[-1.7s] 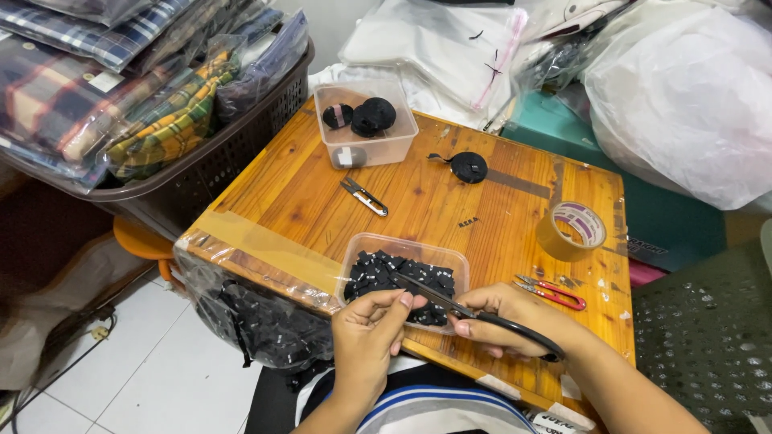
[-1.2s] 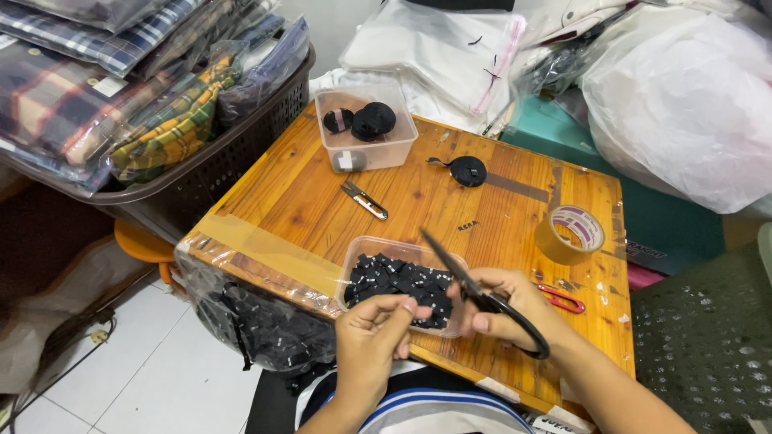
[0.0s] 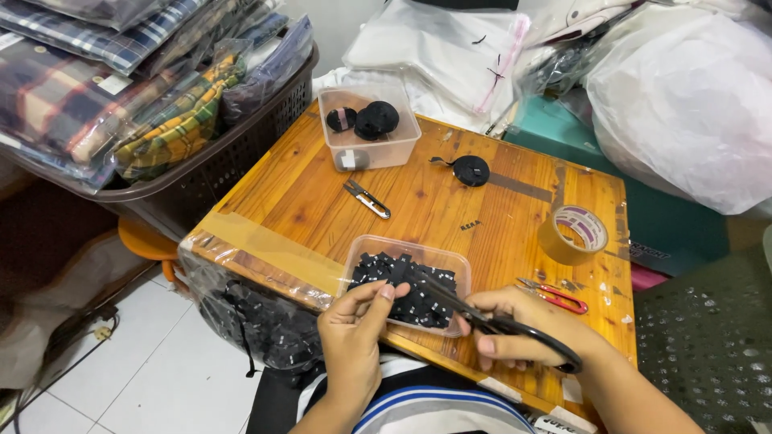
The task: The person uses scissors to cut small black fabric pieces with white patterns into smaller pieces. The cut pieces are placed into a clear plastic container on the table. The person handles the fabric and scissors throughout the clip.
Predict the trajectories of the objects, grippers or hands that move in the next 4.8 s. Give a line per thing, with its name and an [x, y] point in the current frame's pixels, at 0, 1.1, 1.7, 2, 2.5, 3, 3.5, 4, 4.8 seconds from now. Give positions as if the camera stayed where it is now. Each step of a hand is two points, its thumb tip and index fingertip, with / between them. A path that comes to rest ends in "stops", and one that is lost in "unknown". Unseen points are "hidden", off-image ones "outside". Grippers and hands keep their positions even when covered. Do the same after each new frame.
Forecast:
large black scissors: [474, 316] [463, 315] [465, 316] [489, 272] [500, 264] [482, 311] [477, 319] [471, 319] [473, 305]
black fabric strip with white marks: [399, 276] [406, 289] [405, 287] [421, 299] [452, 312] [397, 281] [391, 279] [407, 291] [409, 285]
left hand: [389, 289]/[391, 283] [404, 296]/[408, 289] [399, 292]/[408, 289] [410, 300]/[420, 298] [441, 321]/[444, 322] [387, 293]/[395, 288] [382, 286]/[389, 283] [403, 297]/[410, 292] [400, 292]/[409, 288]
right hand: [473, 344]/[466, 339] [449, 327]/[464, 346] [447, 334]/[460, 343] [467, 305]/[462, 268] [465, 297]/[474, 264] [469, 346]/[460, 325] [463, 352]/[465, 338] [453, 338]/[465, 344] [451, 332]/[464, 333]

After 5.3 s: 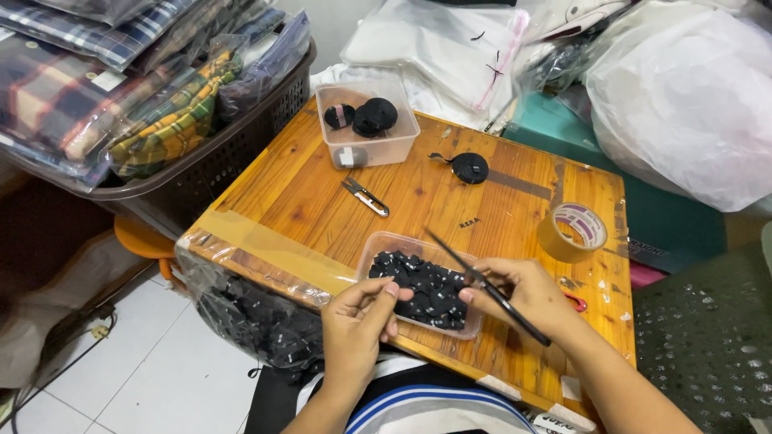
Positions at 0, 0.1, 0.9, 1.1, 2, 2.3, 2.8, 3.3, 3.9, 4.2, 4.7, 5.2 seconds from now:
large black scissors: [484, 283] [491, 275] [494, 272] [505, 259] [477, 321] [475, 319] [476, 300] [488, 276] [501, 258] [495, 281] [475, 319] [471, 316]
black fabric strip with white marks: [399, 282] [412, 293] [449, 313] [448, 307] [414, 294] [414, 293] [412, 284] [446, 315] [447, 309] [413, 291] [403, 284] [408, 286]
left hand: [393, 287]/[400, 281] [404, 296]/[413, 291] [446, 322]/[451, 326] [439, 318]/[446, 322] [411, 301]/[420, 300] [410, 298]/[419, 301] [405, 289]/[417, 288] [443, 322]/[455, 322] [436, 318]/[441, 315] [403, 300]/[411, 292] [395, 289]/[404, 290] [403, 290]/[412, 294]
right hand: [460, 296]/[464, 290] [462, 299]/[466, 282] [456, 306]/[465, 273] [467, 287]/[479, 259] [463, 344]/[470, 344] [458, 336]/[474, 347] [458, 326]/[464, 328] [451, 305]/[463, 277] [470, 291]/[477, 261] [498, 327]/[468, 296] [463, 357]/[464, 339] [454, 337]/[472, 343]

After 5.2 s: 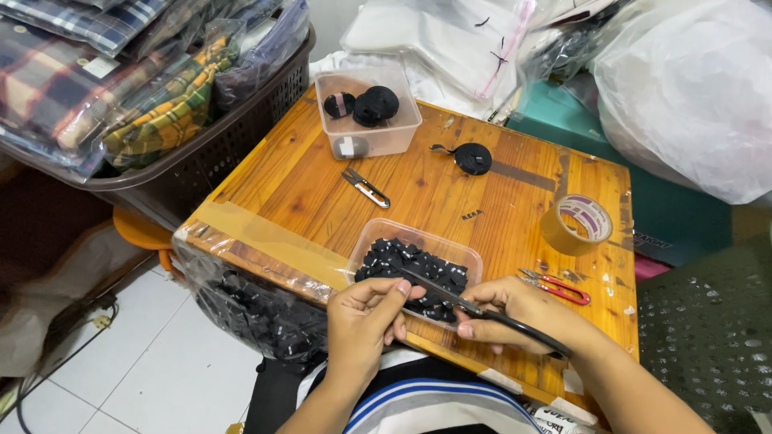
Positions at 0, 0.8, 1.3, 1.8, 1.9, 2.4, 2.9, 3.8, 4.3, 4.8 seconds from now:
large black scissors: [473, 310] [477, 308] [486, 273] [503, 256] [500, 261] [479, 312] [475, 314] [480, 276] [488, 268] [495, 275]
black fabric strip with white marks: [409, 280] [405, 277] [440, 302] [448, 303] [440, 298] [404, 274] [419, 288] [422, 287] [444, 306] [425, 292]
left hand: [403, 284]/[413, 288] [400, 280]/[409, 285] [432, 305]/[438, 300] [438, 312]/[442, 309] [431, 308]/[433, 303] [396, 284]/[403, 281] [413, 292]/[420, 295] [415, 289]/[418, 288] [450, 320]/[443, 307] [420, 300]/[423, 294]
right hand: [455, 332]/[473, 337] [456, 342]/[471, 331] [455, 311]/[457, 269] [465, 290]/[477, 258] [478, 303]/[474, 266] [469, 342]/[466, 337] [454, 343]/[457, 334] [456, 312]/[451, 279] [453, 303]/[462, 272] [492, 326]/[467, 284]

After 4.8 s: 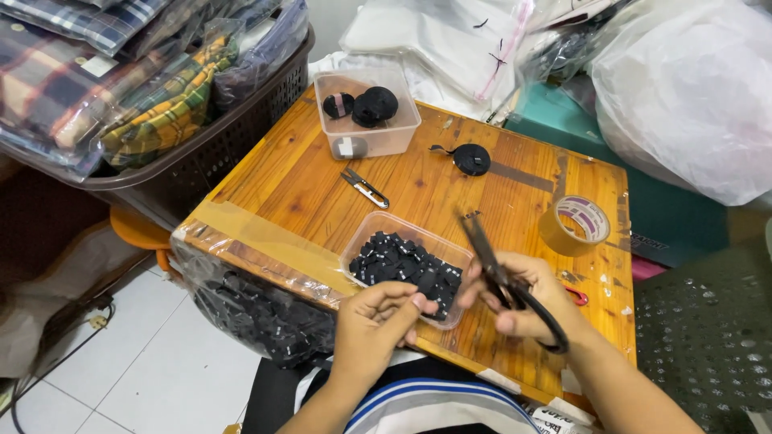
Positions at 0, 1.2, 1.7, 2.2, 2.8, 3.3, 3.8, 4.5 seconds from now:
large black scissors: [496, 275] [478, 309] [491, 268] [536, 234] [488, 277] [514, 241] [491, 265] [507, 256]
black fabric strip with white marks: [426, 292] [423, 287] [441, 298] [465, 281] [441, 308] [462, 289] [436, 294] [447, 310]
left hand: [421, 300]/[423, 294] [416, 291]/[421, 293] [436, 308]/[434, 300] [441, 319]/[441, 309] [432, 300]/[457, 319] [442, 312]/[447, 312] [422, 300]/[437, 288] [442, 313]/[445, 314]
right hand: [493, 326]/[468, 284] [462, 344]/[473, 332] [458, 312]/[462, 274] [495, 258]/[510, 232] [455, 298]/[460, 271] [490, 259]/[486, 247] [461, 291]/[459, 245] [476, 277]/[473, 250]

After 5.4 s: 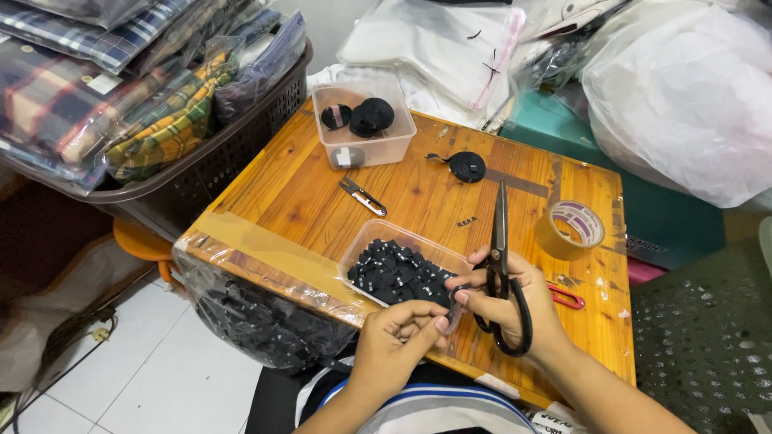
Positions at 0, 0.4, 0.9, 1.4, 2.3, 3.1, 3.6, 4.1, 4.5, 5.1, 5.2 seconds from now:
large black scissors: [498, 265] [506, 258] [472, 306] [466, 315] [458, 311] [473, 280] [520, 244] [528, 336] [524, 349] [554, 363] [525, 340]
black fabric strip with white marks: [454, 309] [447, 303] [397, 276] [404, 280] [405, 281] [442, 314] [414, 307] [371, 297] [370, 300] [386, 307] [391, 306]
left hand: [446, 323]/[449, 317] [441, 319]/[446, 318] [390, 288]/[397, 279] [401, 289]/[409, 288] [402, 285]/[411, 288] [442, 315]/[453, 329] [423, 307]/[430, 309] [385, 290]/[388, 294] [384, 293]/[390, 294] [398, 298]/[403, 292] [401, 300]/[407, 293]
right hand: [460, 296]/[468, 262] [464, 293]/[475, 257] [467, 329]/[440, 303] [458, 324]/[443, 331] [447, 320]/[444, 331] [450, 310]/[448, 267] [485, 277]/[509, 215] [500, 346]/[519, 318] [506, 357]/[510, 333] [534, 367]/[554, 333] [506, 352]/[508, 324]

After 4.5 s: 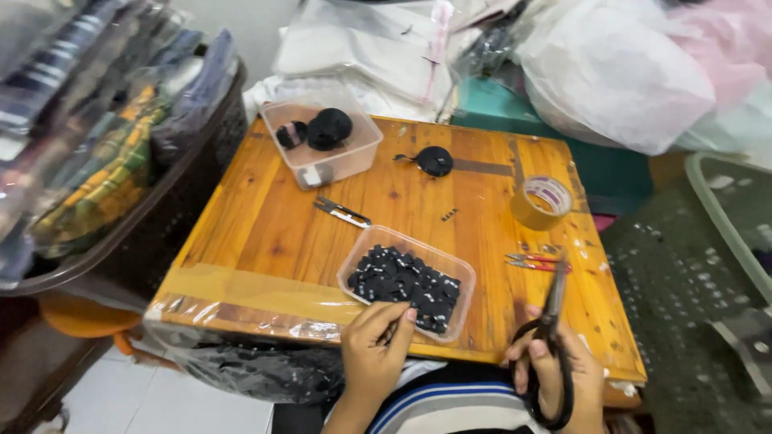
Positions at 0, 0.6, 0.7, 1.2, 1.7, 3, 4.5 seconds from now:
large black scissors: [548, 328] [580, 334] [542, 318] [529, 359] [489, 365] [468, 354] [510, 318]
black fabric strip with white marks: [397, 323] [414, 326] [419, 324] [429, 318] [413, 301] [411, 301] [476, 358]
left hand: [410, 313]/[414, 312] [424, 313]/[427, 306] [428, 315]/[431, 306] [426, 321]/[433, 324] [405, 308]/[412, 306] [408, 308]/[415, 309] [473, 361]/[474, 367]
right hand: [535, 340]/[530, 316] [566, 344]/[568, 305] [530, 335]/[520, 307] [527, 402]/[515, 347] [511, 396]/[462, 357] [485, 369]/[447, 359] [483, 356]/[488, 312]

